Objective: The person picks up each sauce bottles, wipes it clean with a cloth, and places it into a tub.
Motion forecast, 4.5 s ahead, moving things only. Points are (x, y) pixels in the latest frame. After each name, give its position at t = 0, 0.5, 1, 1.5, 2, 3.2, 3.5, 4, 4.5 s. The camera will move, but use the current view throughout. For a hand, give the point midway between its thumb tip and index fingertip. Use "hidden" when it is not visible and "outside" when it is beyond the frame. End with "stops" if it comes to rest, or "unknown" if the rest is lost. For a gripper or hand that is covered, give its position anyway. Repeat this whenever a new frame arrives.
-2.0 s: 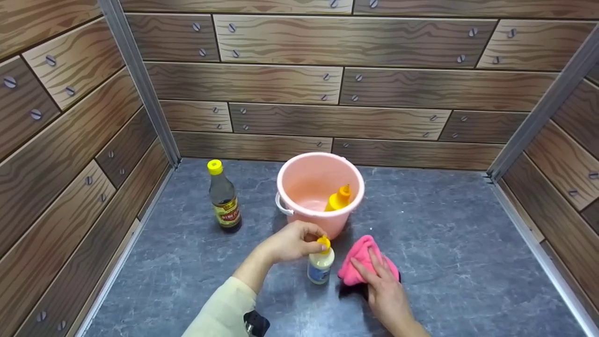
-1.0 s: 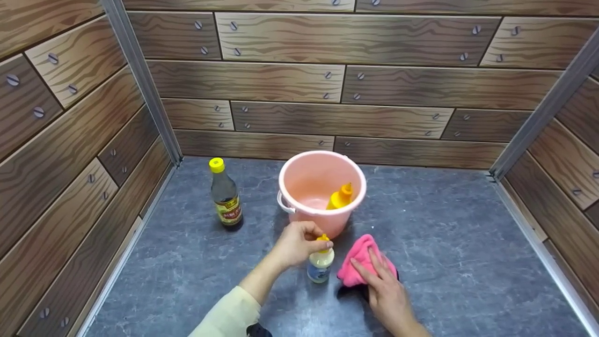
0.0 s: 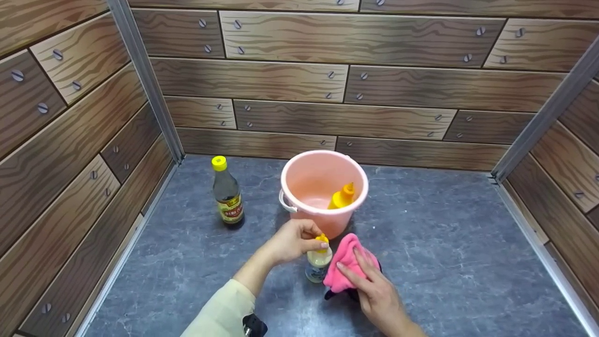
pink cloth: (349, 265) (341, 259) (337, 258) (333, 257) (330, 258) (331, 265) (332, 267) (333, 271) (336, 274)
right hand: (353, 275) (345, 270) (340, 269) (334, 268) (333, 270) (335, 278) (335, 279) (337, 283) (336, 286)

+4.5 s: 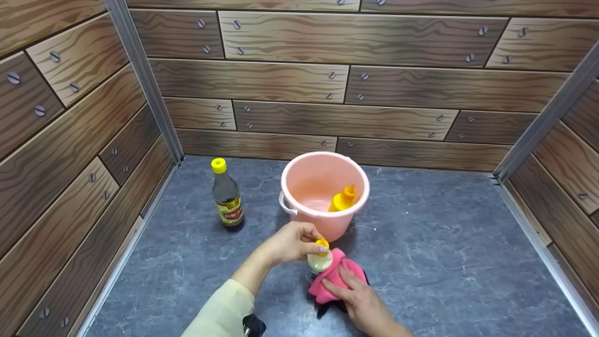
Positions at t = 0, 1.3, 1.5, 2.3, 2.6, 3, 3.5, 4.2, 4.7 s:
pink cloth: (337, 277) (342, 282) (343, 282) (355, 268) (358, 266) (358, 266) (357, 267) (352, 267) (342, 261)
right hand: (337, 289) (339, 293) (340, 293) (356, 276) (360, 275) (362, 276) (360, 277) (358, 277) (347, 272)

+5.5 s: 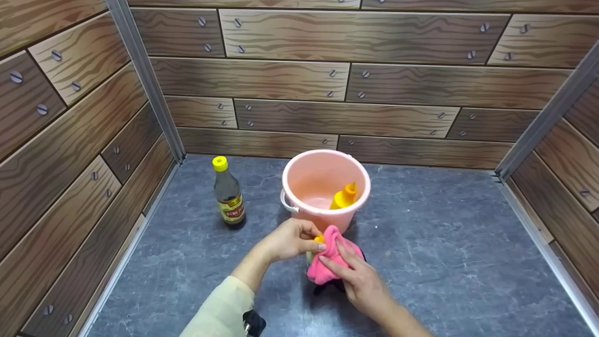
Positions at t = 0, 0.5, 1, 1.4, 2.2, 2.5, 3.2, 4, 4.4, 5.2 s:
pink cloth: (334, 256) (331, 259) (331, 262) (331, 264) (334, 271) (336, 276) (338, 278) (345, 278) (353, 267) (358, 263)
right hand: (336, 268) (334, 269) (335, 273) (335, 277) (337, 284) (337, 288) (338, 290) (342, 286) (355, 276) (361, 271)

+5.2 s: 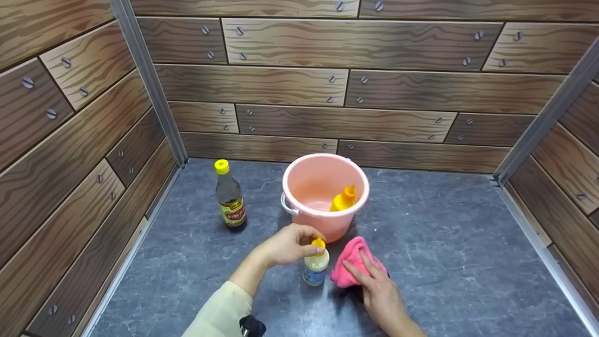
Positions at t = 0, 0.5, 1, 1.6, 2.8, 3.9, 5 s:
pink cloth: (357, 265) (356, 266) (353, 265) (344, 264) (330, 261) (331, 268) (336, 280)
right hand: (360, 273) (359, 274) (358, 274) (349, 274) (333, 272) (334, 281) (336, 292)

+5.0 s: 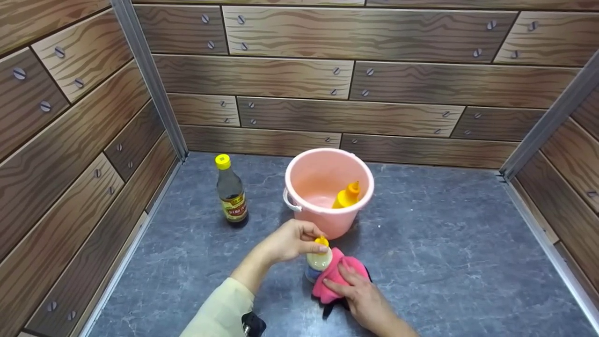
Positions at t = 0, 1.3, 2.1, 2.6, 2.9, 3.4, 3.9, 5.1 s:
pink cloth: (339, 277) (345, 279) (354, 268) (363, 266) (362, 266) (363, 266) (360, 265) (341, 258)
right hand: (339, 289) (343, 287) (355, 276) (365, 275) (365, 274) (366, 275) (364, 275) (345, 270)

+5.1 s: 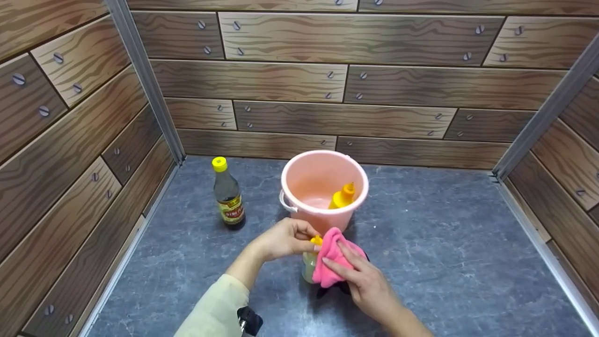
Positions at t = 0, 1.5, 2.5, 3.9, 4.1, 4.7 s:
pink cloth: (337, 258) (330, 262) (332, 268) (362, 270) (380, 265) (388, 262)
right hand: (341, 269) (334, 273) (336, 280) (360, 277) (376, 270) (383, 268)

